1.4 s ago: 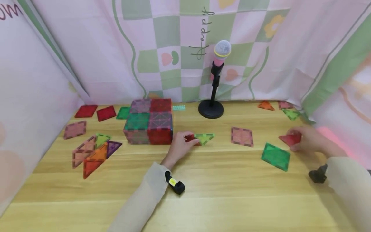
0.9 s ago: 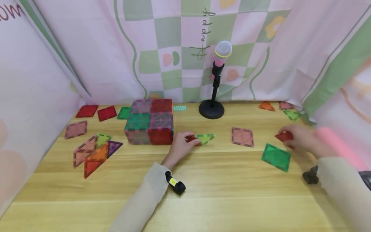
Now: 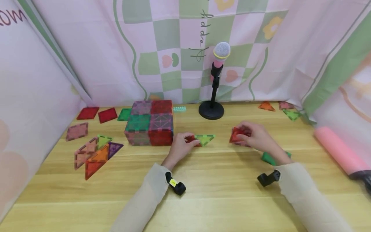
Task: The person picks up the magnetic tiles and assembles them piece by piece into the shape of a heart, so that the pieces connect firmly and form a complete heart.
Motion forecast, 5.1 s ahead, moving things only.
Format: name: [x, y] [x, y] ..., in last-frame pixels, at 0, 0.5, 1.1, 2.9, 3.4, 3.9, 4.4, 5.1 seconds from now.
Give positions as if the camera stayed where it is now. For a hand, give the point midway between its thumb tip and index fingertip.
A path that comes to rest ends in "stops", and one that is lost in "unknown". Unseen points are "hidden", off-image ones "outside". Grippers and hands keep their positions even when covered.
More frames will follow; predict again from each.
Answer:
joined red and lime triangle tiles: [201, 139] [200, 139] [201, 140] [165, 163] [127, 164] [117, 159] stops
red triangle tile: [237, 135] [217, 142] [215, 142] [181, 160] [142, 157] [132, 151] stops
lime green triangle tile: [292, 115] [292, 115] [292, 115] hidden hidden hidden [272, 124] [228, 136]
left hand: [206, 139] [206, 139] [206, 139] [170, 167] [133, 168] [123, 163] stops
right hand: [245, 133] [225, 141] [224, 141] unknown

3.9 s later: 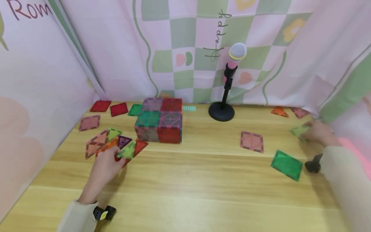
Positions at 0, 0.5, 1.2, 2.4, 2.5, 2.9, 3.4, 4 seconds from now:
lime green triangle tile: hidden [285, 130] [238, 139] [204, 146] [202, 145] [199, 145] stops
left hand: [131, 158] [131, 157] [132, 156] [189, 150] [196, 149] [205, 147] stops

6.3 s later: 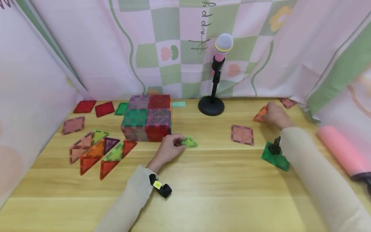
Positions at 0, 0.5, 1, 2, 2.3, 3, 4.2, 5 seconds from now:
orange triangle tile: [261, 115] [249, 118] [225, 130] [199, 143] stops
pink triangle tile: [287, 102] [287, 102] [287, 102] [287, 102] [287, 102] [287, 102] hidden [275, 116]
left hand: [194, 144] [194, 144] [194, 144] [195, 145] [202, 142] stops
right hand: [271, 115] [260, 116] [235, 127] [212, 141] [212, 141] [236, 129] unknown

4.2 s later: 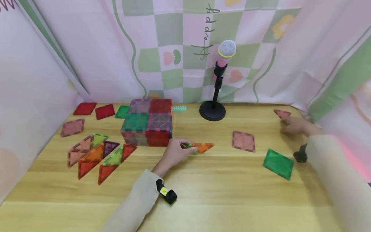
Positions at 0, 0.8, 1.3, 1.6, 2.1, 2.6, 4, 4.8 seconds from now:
pink triangle tile: hidden [277, 123] [276, 127] [268, 126] [241, 140] [216, 152] stops
pink square tile: [243, 141] [243, 141] [243, 141] [243, 141] [243, 141] [243, 141] [243, 142] [236, 154]

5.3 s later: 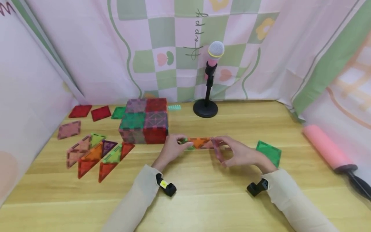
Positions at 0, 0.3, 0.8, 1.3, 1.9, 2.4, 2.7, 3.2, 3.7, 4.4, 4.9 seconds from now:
joined red and lime triangle tiles: [111, 160] [111, 160] [111, 160] [113, 157] [115, 154] [136, 157] [166, 159] [204, 163] [199, 161] [191, 163] [191, 164]
red triangle tile: [126, 149] [126, 149] [126, 149] [127, 149] [127, 148] [150, 155] [178, 161] [214, 167] [212, 165] [209, 167] [209, 166]
green square tile: [269, 154] [269, 154] [269, 154] [269, 154] [269, 154] [269, 154] [269, 154] [269, 154] [269, 154] [258, 152] [261, 153]
left hand: [201, 143] [200, 143] [195, 139] [148, 135] [127, 149] [149, 156] [177, 162] [215, 165] [212, 161] [192, 166] [191, 165]
right hand: [225, 152] [225, 152] [224, 151] [224, 151] [224, 152] [224, 152] [224, 152] [224, 152] [224, 152] [252, 149] [265, 151]

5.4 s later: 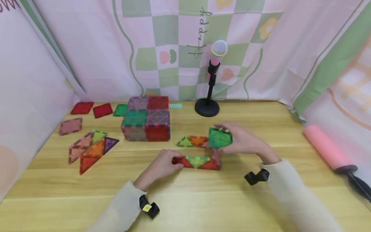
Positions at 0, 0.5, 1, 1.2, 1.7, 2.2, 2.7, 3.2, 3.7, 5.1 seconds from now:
green square tile: [220, 138] [197, 147] [201, 146] stops
pink square tile: [71, 126] [71, 126] [71, 126] [71, 126] [71, 126] [71, 126] [72, 126] [72, 128] [64, 126] [152, 141]
left hand: [192, 164] [192, 164] [194, 165] [195, 165] [179, 157] [80, 118] [76, 124] [80, 132] [69, 131] [161, 143]
right hand: [225, 138] [203, 146] [213, 147] stops

